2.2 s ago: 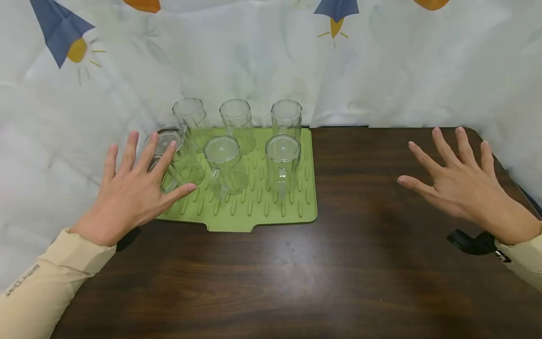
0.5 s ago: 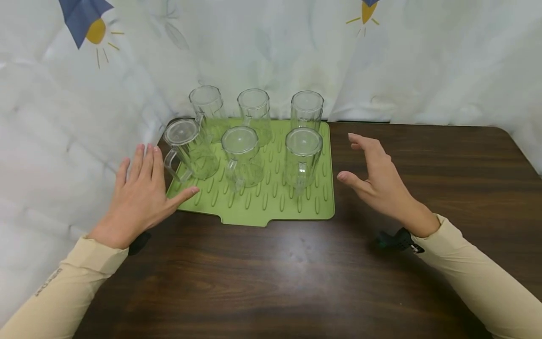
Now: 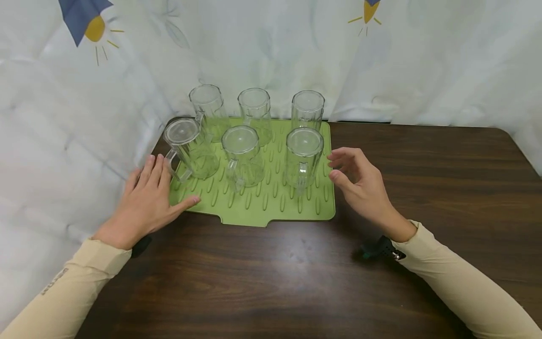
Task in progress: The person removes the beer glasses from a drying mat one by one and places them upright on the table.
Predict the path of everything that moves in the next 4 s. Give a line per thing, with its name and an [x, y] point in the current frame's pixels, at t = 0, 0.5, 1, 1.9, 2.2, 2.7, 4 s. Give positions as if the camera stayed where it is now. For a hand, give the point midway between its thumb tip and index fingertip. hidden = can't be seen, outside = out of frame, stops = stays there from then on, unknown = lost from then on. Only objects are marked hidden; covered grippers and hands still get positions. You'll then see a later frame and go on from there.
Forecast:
left hand: [171, 178] [174, 183] [176, 187] [178, 188] [178, 189] [179, 188] [165, 183]
right hand: [324, 163] [316, 173] [306, 181] [297, 186] [297, 187] [295, 190] [302, 187]

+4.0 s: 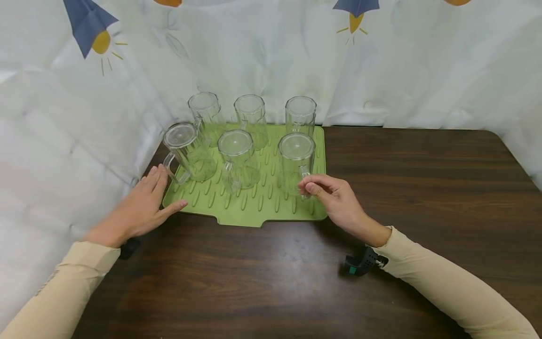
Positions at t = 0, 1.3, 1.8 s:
clear glass beer mug: [296, 165] [315, 140] [324, 134]
left hand: [164, 185] [180, 159] [230, 166]
right hand: [294, 187] [318, 171] [326, 169]

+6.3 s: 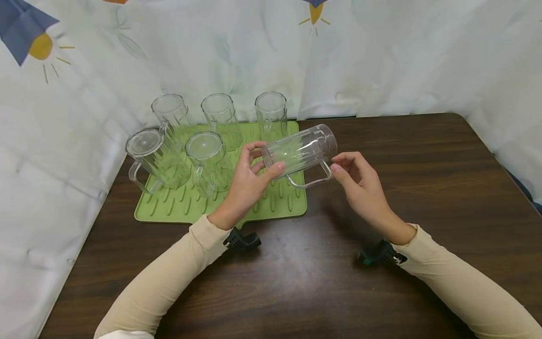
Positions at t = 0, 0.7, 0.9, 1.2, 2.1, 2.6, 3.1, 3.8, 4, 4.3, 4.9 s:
clear glass beer mug: [300, 150] [301, 146] [302, 145] [303, 145] [308, 144] [315, 136] [324, 129] [328, 126] [329, 121] [334, 118] [342, 111]
left hand: [267, 153] [267, 150] [268, 150] [269, 150] [270, 148] [265, 146] [249, 143] [207, 144] [191, 146] [166, 151] [130, 160]
right hand: [327, 164] [320, 165] [320, 163] [325, 160] [334, 162] [344, 156] [353, 149] [354, 143] [355, 141] [358, 138] [360, 131]

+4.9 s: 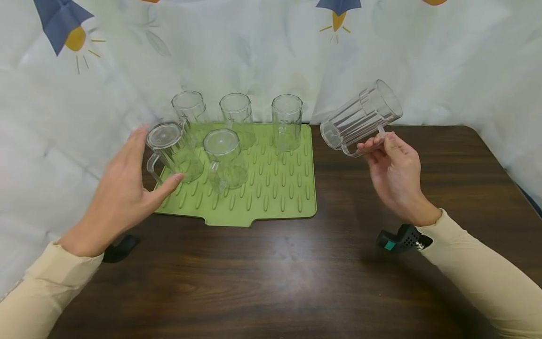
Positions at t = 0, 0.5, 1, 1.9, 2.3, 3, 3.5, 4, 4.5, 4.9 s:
clear glass beer mug: [361, 116] [364, 114] [361, 113] [356, 112] [349, 112] [341, 114] [337, 115] [335, 115] stops
left hand: [153, 151] [137, 162] [144, 177] [157, 191] [160, 195] unknown
right hand: [377, 136] [375, 132] [370, 127] [361, 124] [354, 124] [345, 125] [338, 125] [334, 124] [329, 123] [328, 123]

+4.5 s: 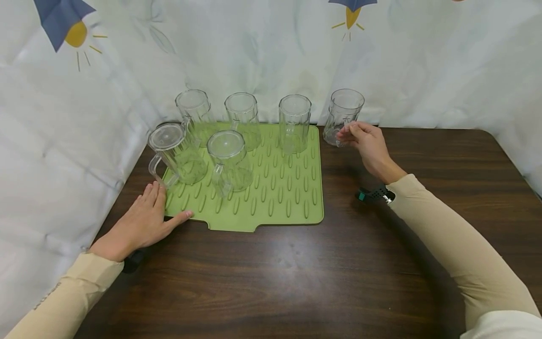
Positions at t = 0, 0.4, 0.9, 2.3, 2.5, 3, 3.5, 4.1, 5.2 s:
right hand: [339, 125] [337, 125] [347, 121] [317, 145] [309, 150] [288, 162] [267, 170] [243, 180] [215, 188]

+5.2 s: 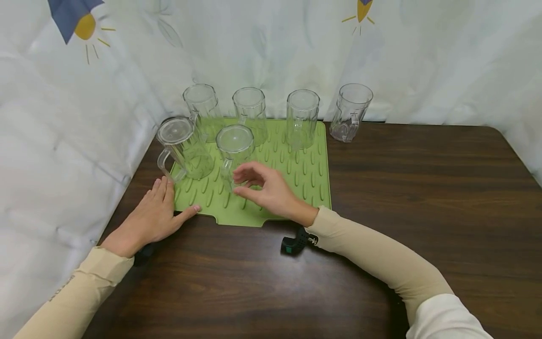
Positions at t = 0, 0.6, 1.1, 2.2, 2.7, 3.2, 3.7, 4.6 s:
clear glass beer mug: [237, 153] [237, 153] [238, 155] [234, 158] [238, 154] [244, 156] [252, 155] [268, 154]
right hand: [223, 184] [215, 185] [214, 187] [219, 189] [227, 184] [238, 186] [249, 185] [270, 185]

